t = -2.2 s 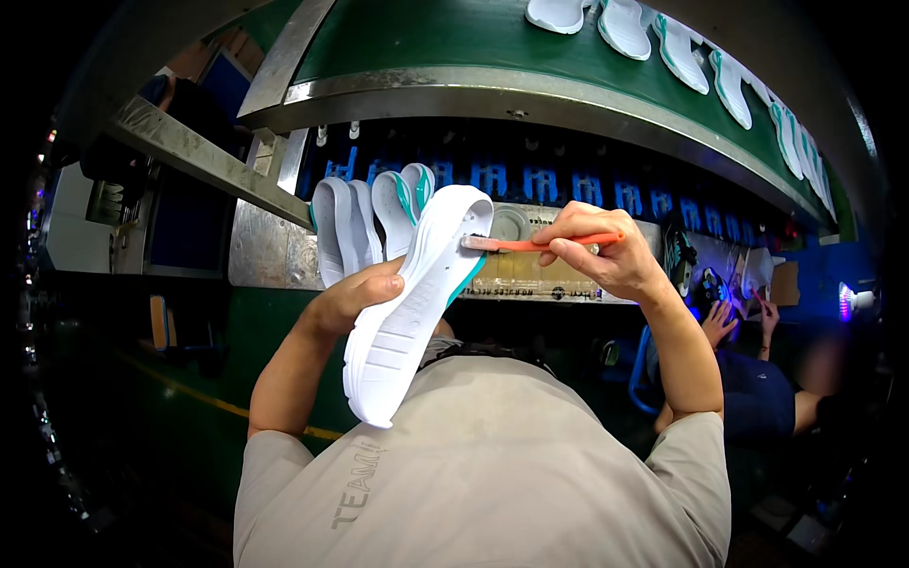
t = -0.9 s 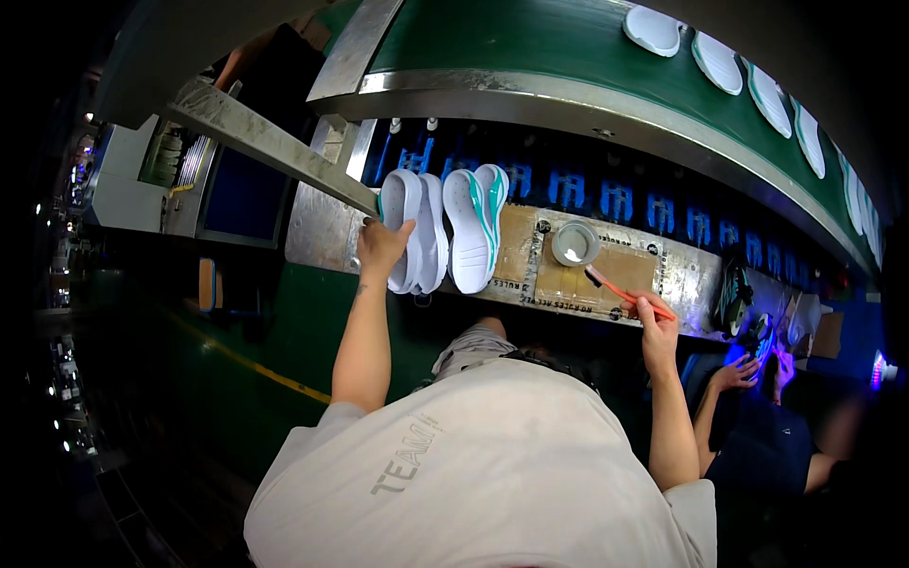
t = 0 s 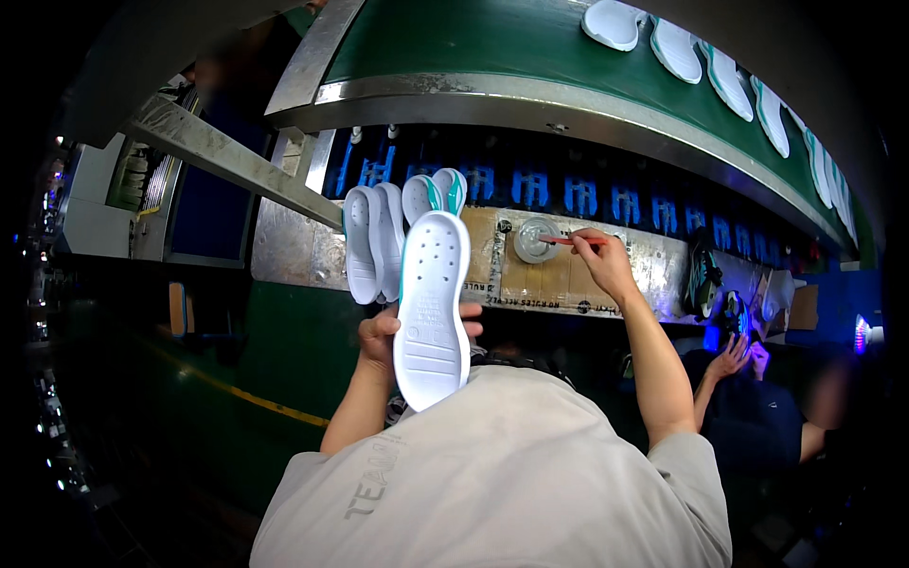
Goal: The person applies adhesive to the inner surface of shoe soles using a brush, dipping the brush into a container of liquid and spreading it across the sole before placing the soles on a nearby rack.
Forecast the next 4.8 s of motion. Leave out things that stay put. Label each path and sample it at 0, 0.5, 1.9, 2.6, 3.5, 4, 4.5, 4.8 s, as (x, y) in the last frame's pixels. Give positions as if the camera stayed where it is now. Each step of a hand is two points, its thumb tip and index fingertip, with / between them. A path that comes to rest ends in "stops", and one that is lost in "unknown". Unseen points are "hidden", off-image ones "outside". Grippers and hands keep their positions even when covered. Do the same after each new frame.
orange-handled brush: (568, 240) (598, 245) (536, 304) (558, 307) (599, 275) (571, 243) (587, 244) (566, 258)
white and teal shoe sole: (432, 308) (436, 318) (359, 312) (398, 294) hidden hidden hidden hidden
white and teal shoe sole: (359, 246) (359, 246) (359, 246) (359, 246) (364, 238) (361, 245) (431, 304) (423, 319)
left hand: (394, 322)/(453, 278) (373, 281)/(465, 298) (459, 339)/(408, 222) (450, 302)/(430, 216) (403, 206)/(385, 204) (362, 239)/(345, 232) (388, 296)/(445, 275) (397, 277)/(468, 304)
right hand: (573, 241)/(570, 239) (617, 247)/(606, 237) (550, 302)/(532, 303) (596, 294)/(563, 293) (609, 273)/(597, 270) (563, 242)/(563, 241) (590, 244)/(585, 240) (578, 260)/(562, 254)

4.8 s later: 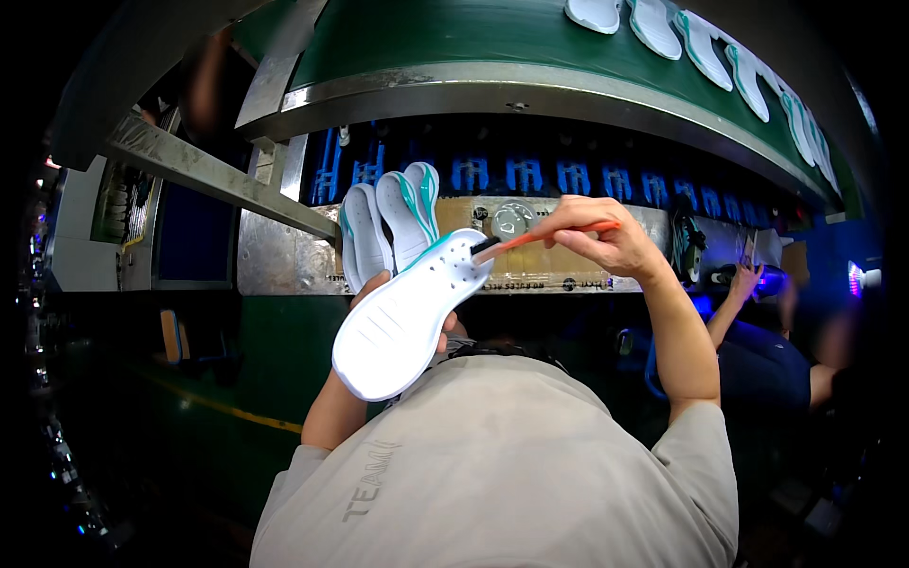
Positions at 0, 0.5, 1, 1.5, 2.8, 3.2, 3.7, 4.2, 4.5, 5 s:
orange-handled brush: (544, 234) (535, 206) (534, 257) (546, 242) (610, 226) (604, 239) (560, 223) (557, 214) (558, 218) (525, 231)
white and teal shoe sole: (409, 312) (421, 312) (440, 247) (412, 217) (422, 190) hidden hidden hidden hidden hidden
white and teal shoe sole: (359, 237) (359, 237) (359, 237) (359, 237) (359, 237) (359, 237) (362, 241) (358, 255) (382, 282) (423, 318)
left hand: (378, 272)/(451, 292) (389, 274)/(466, 288) (404, 254)/(432, 205) (396, 264)/(411, 183) (416, 218)/(416, 152) outside (382, 236)/(354, 238) (351, 256)/(358, 244) (342, 275)/(394, 250) (394, 270)/(465, 299)
right hand: (557, 235)/(540, 231) (545, 207)/(529, 205) (547, 258)/(535, 251) (559, 250)/(548, 239) (643, 233)/(614, 226) (626, 242)/(605, 235) (565, 221)/(562, 222) (558, 215)/(555, 211) (563, 220)/(558, 215) (533, 236)/(518, 235)

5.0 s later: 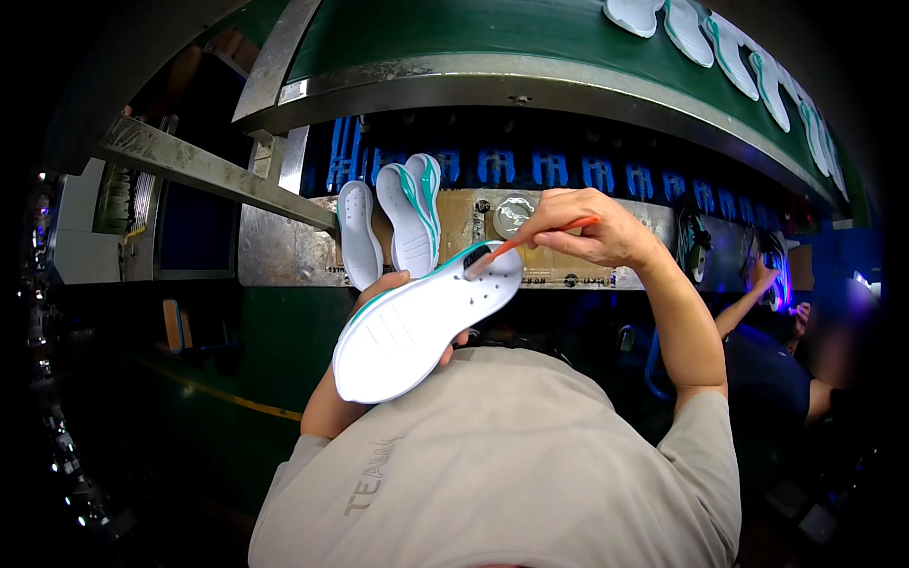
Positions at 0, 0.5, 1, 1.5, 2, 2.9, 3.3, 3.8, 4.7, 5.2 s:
orange-handled brush: (530, 236) (520, 211) (520, 243) (512, 273) (509, 265) (599, 228) (572, 239) (542, 218) (498, 224) (497, 199)
white and teal shoe sole: (423, 321) (411, 294) (412, 248) (332, 224) (346, 331) (386, 87) hidden hidden hidden hidden
white and teal shoe sole: (359, 234) (359, 234) (359, 234) (359, 234) (359, 234) (359, 234) (359, 234) (355, 234) (362, 301) (366, 305)
left hand: (394, 271)/(466, 301) (374, 269)/(443, 258) (384, 267)/(405, 192) (329, 270)/(352, 184) (415, 360)/(320, 245) (333, 87)/(390, 58) outside (359, 242)/(337, 232) (322, 265)/(406, 279) (326, 271)/(415, 280)
right hand: (537, 241)/(522, 239) (530, 211)/(520, 206) (528, 241)/(513, 234) (526, 273)/(514, 267) (527, 254)/(507, 261) (633, 237)/(605, 221) (591, 241)/(575, 236) (538, 219)/(539, 216) (513, 226)/(496, 224) (506, 195)/(497, 197)

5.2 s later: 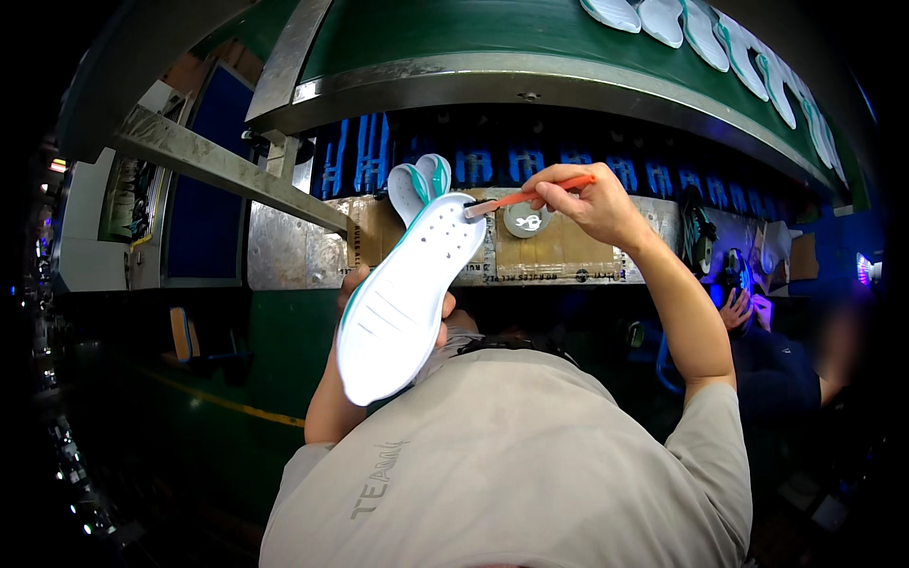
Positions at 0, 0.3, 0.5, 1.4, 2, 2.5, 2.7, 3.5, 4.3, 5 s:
orange-handled brush: (528, 195) (521, 233) (523, 260) (528, 263) (525, 289) (542, 270) (607, 228) (569, 230) (565, 224) (488, 229)
white and teal shoe sole: (409, 298) (423, 272) (421, 247) (323, 235) (385, 329) (383, 251) (429, 189) hidden hidden hidden
white and teal shoe sole: (408, 192) (408, 192) (408, 192) (408, 192) (408, 192) (408, 192) (411, 206) (417, 226) (386, 268) (388, 250)
left hand: (360, 268)/(451, 275) (375, 277)/(441, 235) (387, 274)/(419, 208) (386, 317)/(342, 190) (339, 312)/(392, 230) (420, 286)/(390, 197) (378, 204)/(413, 163) (415, 229)/(400, 231) (357, 277)/(390, 252) (386, 294)/(415, 245)
right hand: (538, 191)/(527, 193) (532, 231)/(520, 229) (531, 254)/(519, 250) (542, 253)/(527, 260) (548, 266)/(524, 282) (580, 248)/(546, 256) (639, 231)/(609, 224) (575, 226)/(569, 228) (568, 220)/(563, 223) (501, 227)/(489, 225)

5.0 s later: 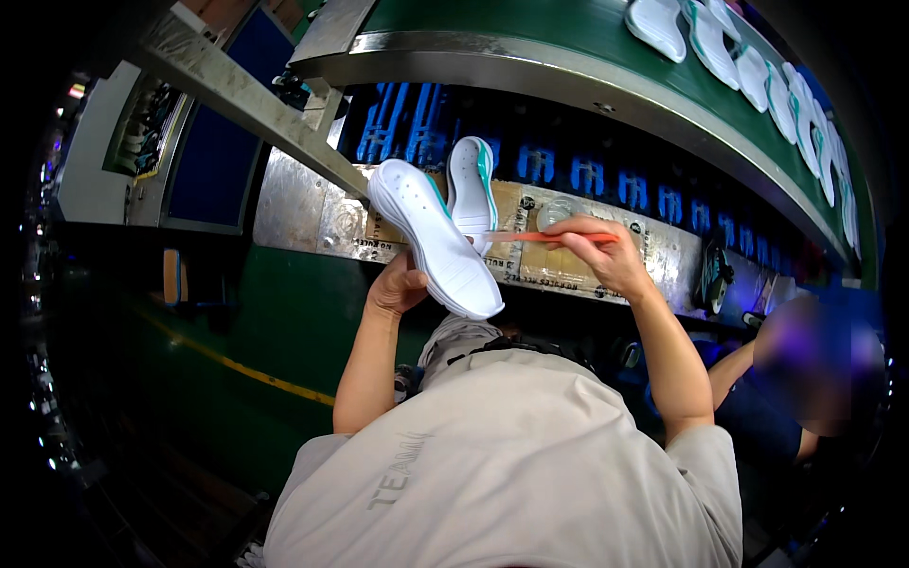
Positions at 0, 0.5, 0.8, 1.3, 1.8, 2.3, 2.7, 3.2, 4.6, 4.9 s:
orange-handled brush: (543, 237) (567, 260) (566, 262) (566, 321) (588, 312) (613, 255) (609, 255) (666, 238) (591, 227) (598, 231)
white and teal shoe sole: (433, 239) (400, 208) (408, 278) (436, 258) (463, 240) (450, 308) (455, 303) (477, 279) hidden hidden
white and teal shoe sole: (472, 192) (472, 192) (472, 192) (472, 192) (472, 192) (472, 192) (472, 192) (472, 192) (468, 216) (449, 244)
left hand: (424, 285)/(455, 235) (431, 285)/(434, 180) (489, 287)/(462, 194) (470, 235)/(438, 182) (485, 265)/(479, 192) (403, 250)/(499, 308) (395, 279)/(493, 279) (439, 256)/(501, 269) (454, 218)/(456, 215) (418, 239)/(471, 236)
right hand: (557, 239)/(544, 234) (577, 262)/(564, 255) (580, 255)/(562, 258) (588, 313)/(562, 317) (616, 293)/(577, 302) (622, 274)/(609, 256) (619, 257)/(609, 251) (691, 242)/(668, 234) (589, 225)/(587, 224) (607, 224)/(596, 228)

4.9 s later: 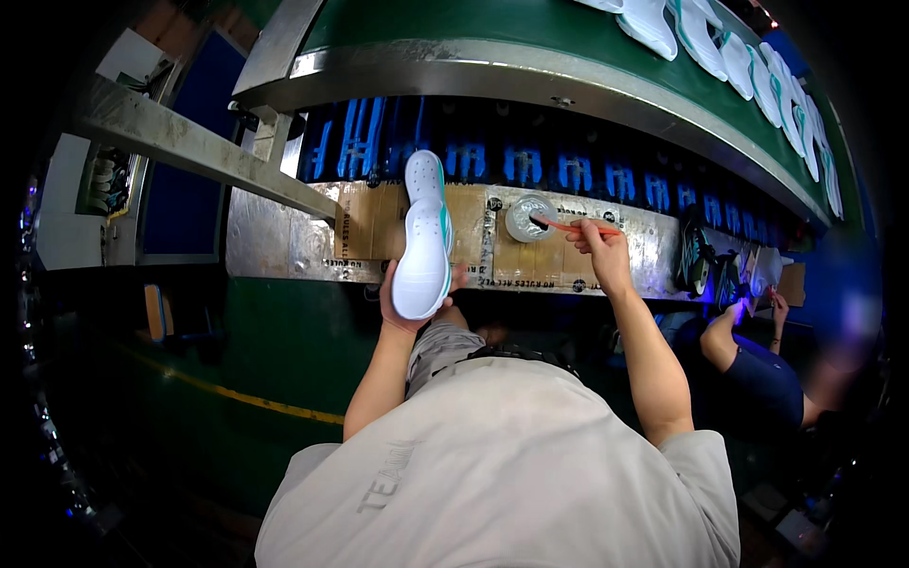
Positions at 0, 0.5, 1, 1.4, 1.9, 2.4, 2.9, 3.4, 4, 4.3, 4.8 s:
orange-handled brush: (575, 229) (526, 244) (545, 270) (537, 280) (583, 260) (589, 227) (593, 246) (667, 240) (618, 266) (573, 232) (562, 226)
white and teal shoe sole: (422, 260) (451, 254) (389, 217) (443, 235) (438, 311) (440, 321) (472, 311) (483, 235) hidden hidden hidden
white and teal shoe sole: (425, 185) (425, 185) (425, 185) (425, 185) (425, 185) (425, 185) (425, 185) (425, 185) (426, 206) (421, 207) (419, 238)
left hand: (390, 256)/(445, 247) (432, 283)/(466, 243) (446, 284)/(427, 191) (472, 279)/(456, 215) (393, 268)/(484, 290) (382, 274)/(477, 293) (436, 329)/(461, 237) (426, 188)/(497, 203) (436, 197)/(407, 190) (428, 225)/(408, 216) (387, 248)/(425, 234)
right hand: (583, 221)/(573, 226) (539, 245)/(529, 239) (554, 262)/(541, 265) (561, 264)/(531, 274) (591, 273)/(579, 258) (599, 232)/(586, 224) (608, 228)/(592, 238) (691, 239)/(669, 235) (630, 263)/(616, 261) (578, 231)/(572, 231) (560, 223)/(559, 224)

